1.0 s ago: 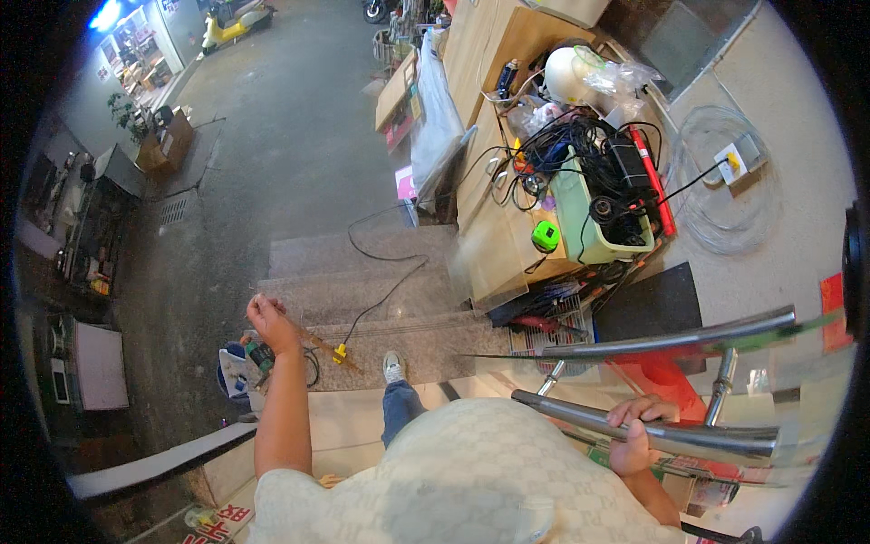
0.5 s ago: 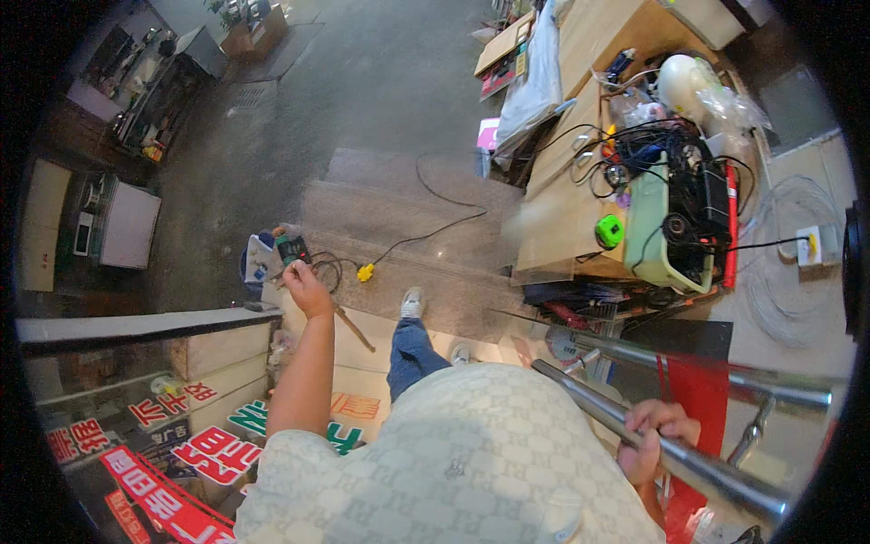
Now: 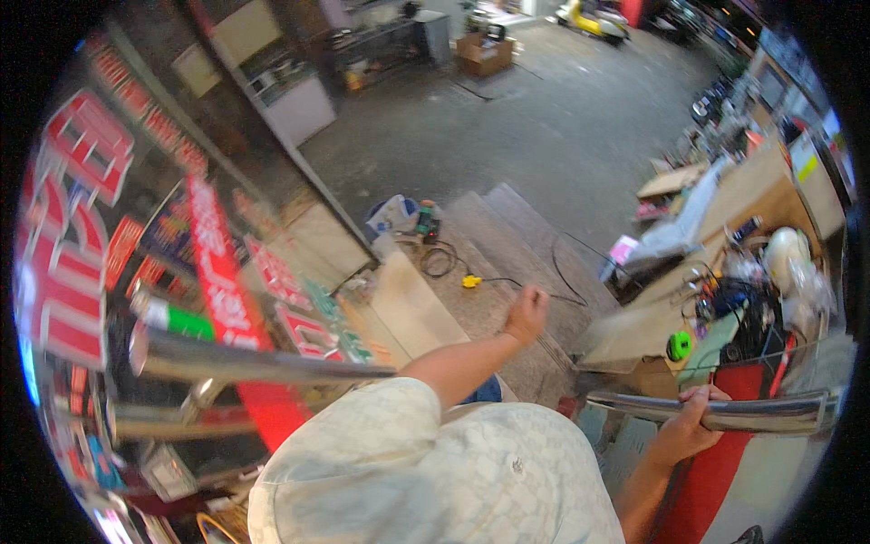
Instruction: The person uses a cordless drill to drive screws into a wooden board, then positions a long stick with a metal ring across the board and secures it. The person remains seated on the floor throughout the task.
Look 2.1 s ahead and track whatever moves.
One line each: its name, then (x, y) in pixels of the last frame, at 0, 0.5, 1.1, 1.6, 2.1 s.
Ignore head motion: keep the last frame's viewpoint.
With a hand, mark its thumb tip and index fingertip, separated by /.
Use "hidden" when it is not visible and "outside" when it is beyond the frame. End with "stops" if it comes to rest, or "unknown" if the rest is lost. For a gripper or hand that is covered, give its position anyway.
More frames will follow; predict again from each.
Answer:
glass door with steel bar handle: (714, 412) (677, 403) (585, 422) (506, 444) (464, 445)
long stick with metal ring: (508, 370) (415, 442) (306, 503) (280, 535) outside
left hand: (546, 294)/(541, 296) (503, 428)/(509, 425) (283, 479)/(289, 476) (257, 506)/(263, 504) (260, 533)/(264, 532)
right hand: (704, 391)/(706, 393) (725, 315)/(740, 314) (621, 352)/(664, 340) (552, 373)/(586, 358) (331, 402)/(331, 391)

